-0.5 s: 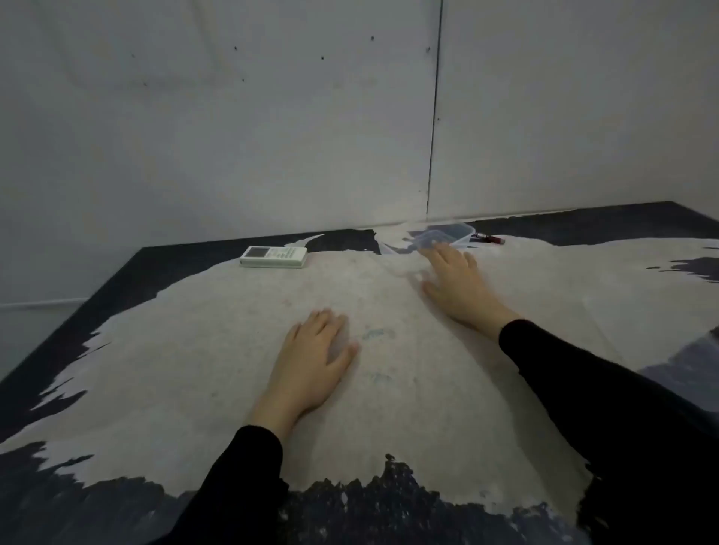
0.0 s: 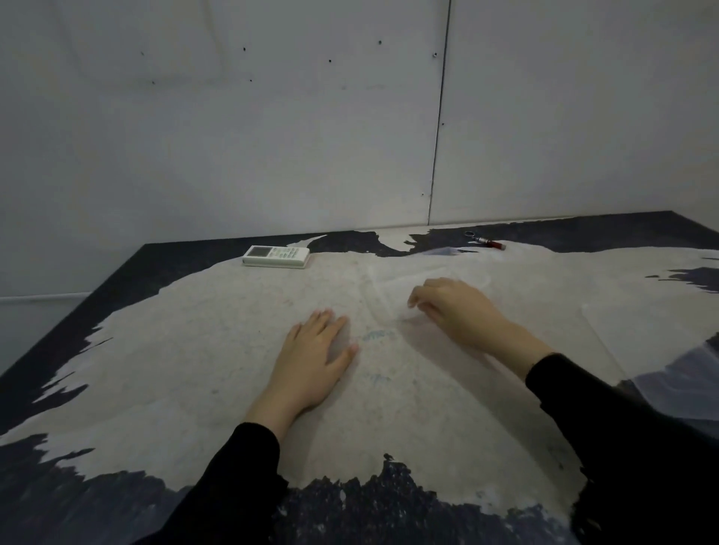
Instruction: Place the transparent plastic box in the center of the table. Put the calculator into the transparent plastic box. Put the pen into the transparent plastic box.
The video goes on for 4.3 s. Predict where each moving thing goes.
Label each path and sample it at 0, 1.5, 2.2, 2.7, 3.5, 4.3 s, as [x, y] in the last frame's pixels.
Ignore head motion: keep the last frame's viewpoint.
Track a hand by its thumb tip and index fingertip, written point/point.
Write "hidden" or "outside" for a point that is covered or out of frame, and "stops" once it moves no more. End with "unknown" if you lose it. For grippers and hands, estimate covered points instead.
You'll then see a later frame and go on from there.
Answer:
transparent plastic box: [425, 285] [413, 346] [415, 352] stops
white remote-like calculator: [276, 256] [317, 249] [417, 330] [402, 333] stops
small red pen with key ring: [486, 242] [486, 242] [486, 242] [486, 242] [446, 249] [424, 353]
left hand: [353, 341]/[343, 311] [340, 258]/[327, 236] [447, 340]/[433, 311] [365, 309]/[378, 305] [367, 301]/[377, 297] [400, 352]/[388, 359]
right hand: [424, 302]/[413, 302] [446, 335]/[437, 300] [434, 362]/[445, 295] [491, 277]/[491, 268] [458, 254]/[458, 252] [443, 348]/[443, 341]

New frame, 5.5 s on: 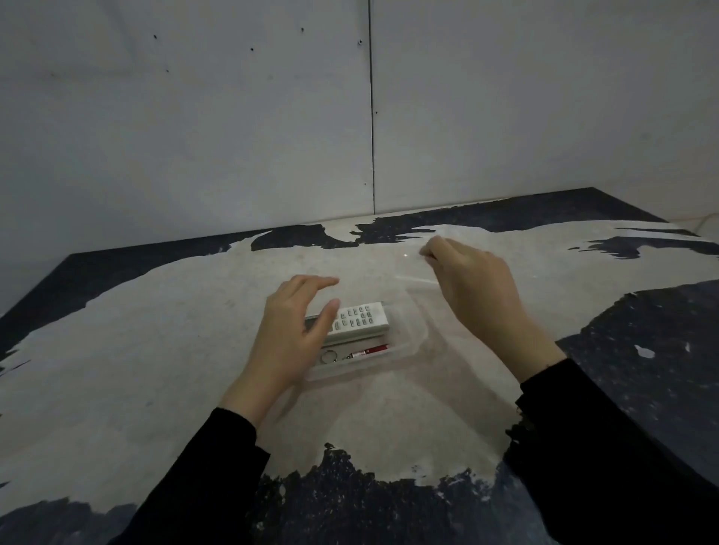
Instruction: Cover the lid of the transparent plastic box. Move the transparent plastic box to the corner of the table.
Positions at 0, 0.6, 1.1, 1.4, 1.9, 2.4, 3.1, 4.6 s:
transparent plastic box: [359, 342] [359, 342] [359, 342] [359, 342] [359, 342] [359, 342] [343, 344] [565, 214]
white remote-like calculator: [344, 324] [344, 324] [344, 324] [344, 324] [344, 324] [344, 324] [334, 323] [556, 210]
transparent plastic lid: [435, 281] [376, 263] [349, 318] [347, 328] [351, 325] [344, 322] [339, 328] [571, 201]
left hand: [338, 298]/[339, 279] [325, 281]/[337, 272] [301, 298]/[298, 288] [297, 303]/[297, 302] [353, 320]/[323, 286] [342, 317]/[325, 291] [324, 309]/[327, 289] [548, 236]/[549, 228]
right hand: [435, 256]/[434, 257] [432, 246]/[452, 206] [398, 303]/[404, 276] [398, 300]/[399, 270] [374, 311]/[385, 279] [350, 315]/[362, 285] [349, 311]/[353, 290] [567, 236]/[570, 226]

